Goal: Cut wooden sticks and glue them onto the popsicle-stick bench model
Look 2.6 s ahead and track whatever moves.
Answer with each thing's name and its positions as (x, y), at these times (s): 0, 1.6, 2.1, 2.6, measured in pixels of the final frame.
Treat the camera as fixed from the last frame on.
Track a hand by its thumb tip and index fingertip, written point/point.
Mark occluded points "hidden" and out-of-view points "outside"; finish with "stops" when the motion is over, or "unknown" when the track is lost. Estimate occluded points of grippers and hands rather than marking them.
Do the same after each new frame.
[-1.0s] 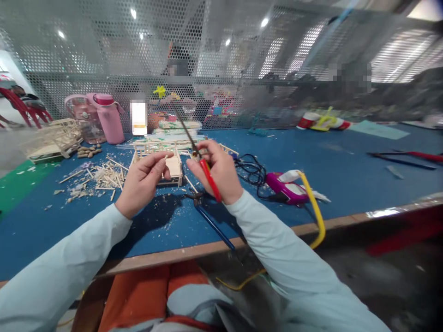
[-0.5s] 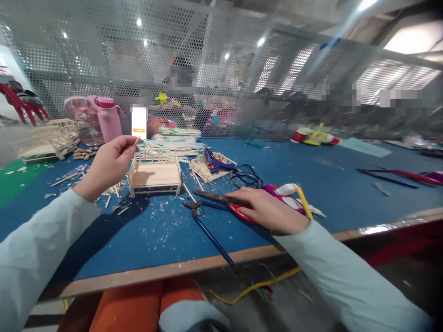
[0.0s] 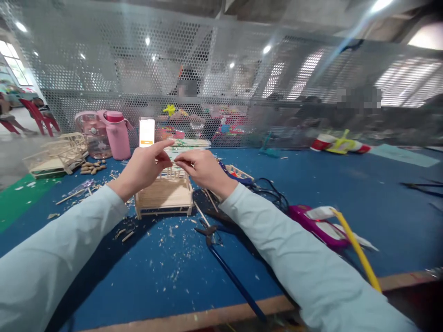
blue hot glue gun: (235, 177) (235, 177) (235, 177) (225, 175)
thin wooden stick: (172, 161) (165, 163) (159, 147) (128, 164)
left hand: (170, 162)/(177, 144) (136, 146)/(149, 155) (155, 156)/(154, 163) (150, 174)/(135, 176)
right hand: (173, 163)/(171, 164) (180, 163)/(180, 168) (203, 146)/(199, 138) (234, 185)/(223, 172)

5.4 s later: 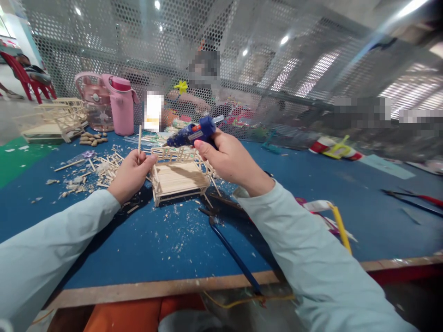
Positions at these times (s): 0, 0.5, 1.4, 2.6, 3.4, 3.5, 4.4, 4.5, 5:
blue hot glue gun: (197, 134) (203, 134) hidden hidden hidden hidden (234, 161) stops
thin wooden stick: hidden (139, 143) (189, 133) (174, 145) stops
right hand: (193, 140)/(191, 142) (200, 139)/(196, 137) (207, 138)/(199, 136) (187, 144)/(185, 146) (187, 144)/(190, 146) (187, 144)/(189, 146) (192, 149)/(191, 147) stops

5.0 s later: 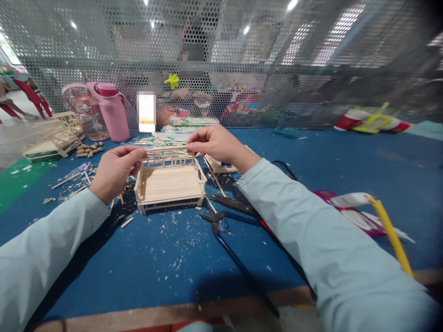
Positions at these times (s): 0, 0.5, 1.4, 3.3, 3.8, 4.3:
popsicle-stick bench model: (170, 182) (170, 182) (170, 182) (144, 169) (167, 181) (169, 181)
thin wooden stick: (167, 148) (167, 148) (167, 154) (139, 144) (158, 151) hidden
thin wooden stick: (211, 205) (211, 205) (211, 205) (197, 187) (181, 138) (158, 145)
left hand: (147, 149)/(145, 154) (147, 149)/(147, 155) (129, 160)/(128, 155) (129, 165)/(121, 166) (142, 182)/(153, 172) (147, 144)/(151, 140)
right hand: (186, 147)/(187, 149) (186, 147)/(187, 149) (203, 110)/(203, 116) (199, 189)/(202, 190) (187, 135)/(177, 125) (172, 143)/(163, 146)

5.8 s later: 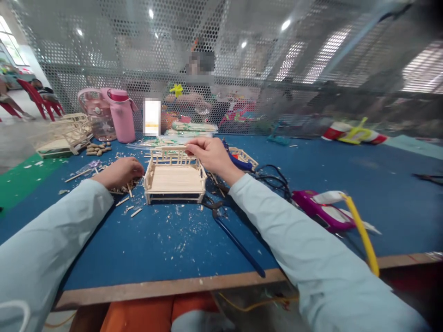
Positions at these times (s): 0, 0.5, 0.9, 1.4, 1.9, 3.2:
red-handled scissors: hidden hidden hidden (233, 193) (233, 193) (266, 193)
thin wooden stick: (170, 147) (167, 146) (177, 146) (186, 146) (183, 146) (197, 195)
left hand: (140, 173)/(142, 177) (131, 150)/(138, 149) (170, 147)/(172, 146) (170, 148)/(173, 149) (170, 148)/(170, 151) (204, 195)/(192, 213)
right hand: (185, 146)/(183, 150) (185, 146)/(182, 148) (184, 145)/(183, 152) (214, 124)/(206, 127) (241, 156)/(236, 147) (259, 200)/(259, 189)

